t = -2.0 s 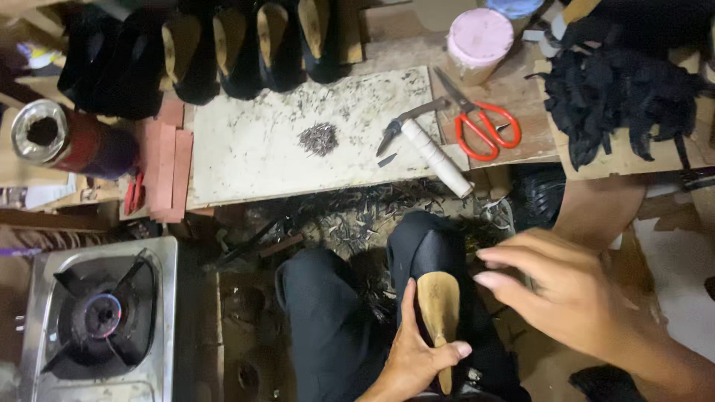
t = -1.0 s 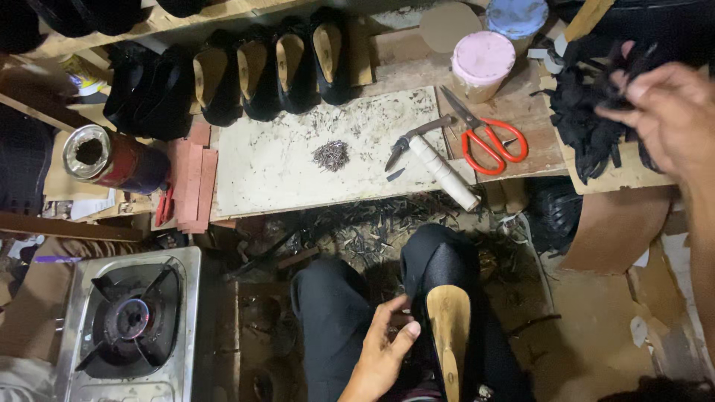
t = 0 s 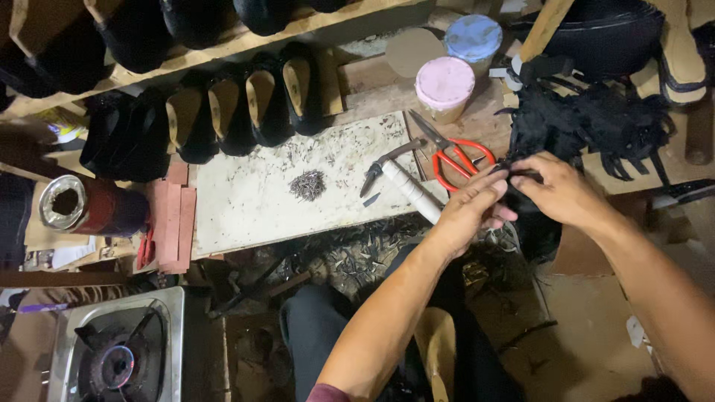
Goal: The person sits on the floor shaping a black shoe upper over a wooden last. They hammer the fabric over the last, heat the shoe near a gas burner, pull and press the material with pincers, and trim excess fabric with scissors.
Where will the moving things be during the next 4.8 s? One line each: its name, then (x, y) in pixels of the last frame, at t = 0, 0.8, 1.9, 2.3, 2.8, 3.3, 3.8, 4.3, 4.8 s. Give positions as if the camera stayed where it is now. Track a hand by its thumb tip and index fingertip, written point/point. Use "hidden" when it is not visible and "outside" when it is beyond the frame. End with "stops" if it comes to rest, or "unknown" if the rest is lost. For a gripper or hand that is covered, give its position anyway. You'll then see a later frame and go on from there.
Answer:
black ruffled strap with buckle: (508, 175) (444, 281) (439, 312) (445, 308) (439, 283) (443, 281) (445, 285) stops
left hand: (503, 180)/(511, 167) (420, 315)/(421, 300) (418, 309)/(426, 309) (423, 310)/(428, 306) (418, 287)/(422, 280) (421, 284)/(421, 287) (420, 289)/(420, 293) stops
right hand: (507, 171)/(506, 160) (462, 269)/(451, 267) (449, 305)/(449, 293) (466, 312)/(465, 305) (459, 286)/(464, 280) (460, 281)/(465, 277) (485, 282)/(479, 279) (488, 290)/(484, 293) (485, 288)/(484, 289)

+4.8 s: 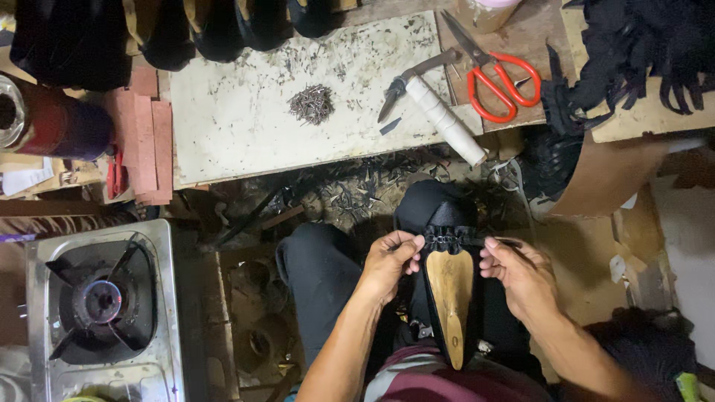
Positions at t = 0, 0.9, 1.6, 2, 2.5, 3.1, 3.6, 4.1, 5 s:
black shoe on wooden last: (450, 287) (450, 287) (440, 296) (431, 315) (427, 354) (452, 315) (482, 315) (495, 329) (417, 256)
black ruffled strap with buckle: (447, 239) (447, 237) (430, 252) (422, 280) (388, 327) (442, 296) (490, 281) (511, 335) (410, 210)
left hand: (419, 240)/(418, 247) (419, 238)/(418, 243) (401, 250)/(401, 255) (393, 267)/(392, 270) (398, 304)/(401, 306) (414, 273)/(412, 276) (456, 272)/(454, 273) (492, 348)/(477, 280) (418, 301)/(399, 221)
right hand: (491, 240)/(488, 240) (486, 234)/(485, 231) (477, 253)/(478, 250) (466, 280)/(469, 272) (455, 376)/(433, 296) (481, 294)/(469, 252) (506, 243)/(497, 238) (542, 285)/(514, 302) (442, 131)/(453, 102)

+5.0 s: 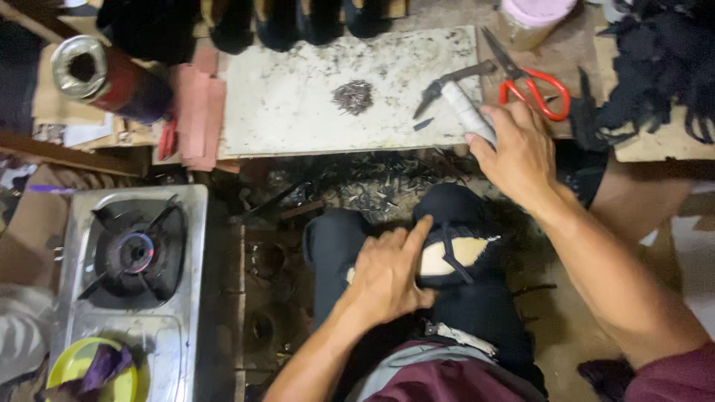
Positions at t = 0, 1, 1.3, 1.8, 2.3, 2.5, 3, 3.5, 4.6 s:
black shoe on wooden last: (433, 257) (412, 236) (392, 229) (392, 229) (392, 229) (392, 229) (392, 229) (391, 243) (393, 221)
hammer with white handle: (466, 112) (476, 268) (483, 256) (479, 244) (468, 237) (485, 234) (480, 234) (486, 204) (451, 188)
pink strip: hidden hidden hidden (142, 84) (108, 233) (129, 230) (411, 282) (423, 236) (399, 224)
left hand: (430, 300)/(421, 220) (408, 255)/(393, 201) (241, 134)/(224, 125) (156, 119)/(148, 114) (117, 255)/(104, 257) (132, 265)/(125, 259) (352, 303)/(348, 283) (358, 282)/(348, 244) (358, 230)/(341, 214)
right hand: (473, 138)/(487, 112) (462, 282)/(474, 251) (458, 261)/(474, 228) (451, 239)/(473, 197) (454, 232)/(473, 201) (465, 238)/(478, 221) (465, 260)/(472, 233) (465, 225)/(475, 204) (447, 212)/(460, 200)

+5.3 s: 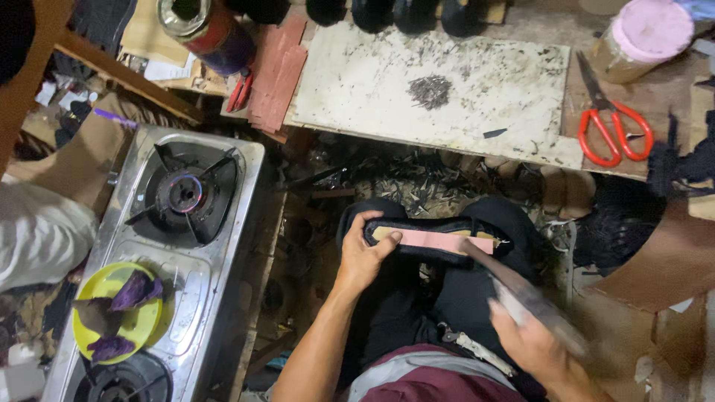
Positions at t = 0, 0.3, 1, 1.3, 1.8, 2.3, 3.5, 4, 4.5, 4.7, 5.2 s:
black shoe on wooden last: (436, 240) (438, 241) (439, 240) (424, 266) (451, 280) (460, 178) hidden hidden hidden hidden hidden
black ruffled strap with buckle: (474, 229) (474, 229) (474, 229) (472, 210) (468, 171) (464, 121) hidden hidden hidden hidden hidden
hammer with white handle: (516, 304) (587, 338) (507, 312) (476, 222) (526, 109) (527, 117) stops
wooden shoe last with insole: hidden hidden hidden hidden hidden hidden hidden hidden hidden outside (319, 186)
left hand: (398, 235)/(383, 217) (398, 236)/(383, 217) (380, 231)/(382, 220) (389, 268)/(382, 255) (442, 278)/(443, 253) (446, 270)/(441, 205) unknown
right hand: (494, 307)/(499, 292) (568, 322)/(588, 296) (465, 302)/(470, 284) (468, 241)/(481, 201) (525, 139)/(536, 100) (444, 275)/(482, 228) unknown

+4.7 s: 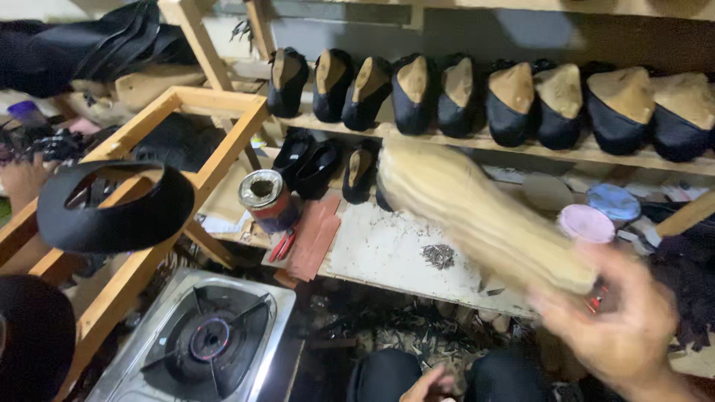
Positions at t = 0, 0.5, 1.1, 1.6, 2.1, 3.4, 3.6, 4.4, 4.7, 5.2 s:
wooden shoe last with insole: (480, 212) (350, 339) (197, 278) (185, 355) (245, 352) outside (438, 401) outside outside outside
black fabric shoe upper: (115, 208) (115, 208) (115, 208) (115, 208) (115, 208) (115, 208) (115, 208) (318, 305) (412, 390) outside
left hand: (459, 377)/(446, 337) (343, 371)/(340, 367) (198, 285)/(183, 290) (183, 356)/(164, 363) (233, 374)/(225, 368) (388, 387)/(387, 390) (357, 357)/(351, 348) (359, 394)/(366, 367) outside outside
right hand: (540, 297)/(586, 251) outside/(470, 360) outside/(460, 383) outside outside outside/(470, 389) outside/(469, 376) outside/(474, 398) outside outside

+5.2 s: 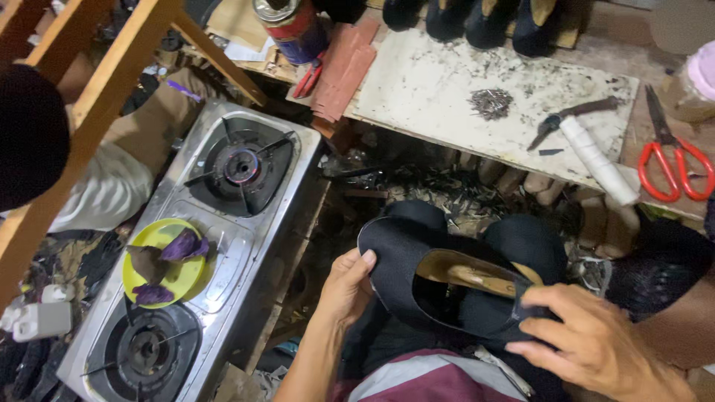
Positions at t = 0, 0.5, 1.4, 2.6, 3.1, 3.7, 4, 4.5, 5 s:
wooden shoe last with insole: (475, 274) (480, 284) (466, 289) (451, 317) (440, 320) (492, 287) (514, 278) (464, 313) (435, 303)
black fabric shoe upper: (441, 279) (455, 291) (452, 283) (442, 297) (431, 297) (464, 283) (467, 288) (463, 293) (438, 298)
left hand: (373, 253)/(387, 246) (394, 279)/(400, 272) (377, 256)/(377, 259) (355, 282)/(355, 283) (362, 278)/(363, 279) (391, 272)/(389, 274) (416, 287)/(416, 291) (456, 304)/(461, 268) (429, 257)/(432, 244)
right hand: (521, 351)/(526, 327) (541, 336)/(547, 316) (523, 318)/(536, 294) (535, 339)/(533, 310) (545, 367)/(543, 323) (561, 301)/(559, 275) (460, 336)/(474, 310) (469, 305)/(475, 268) (471, 364)/(486, 345)

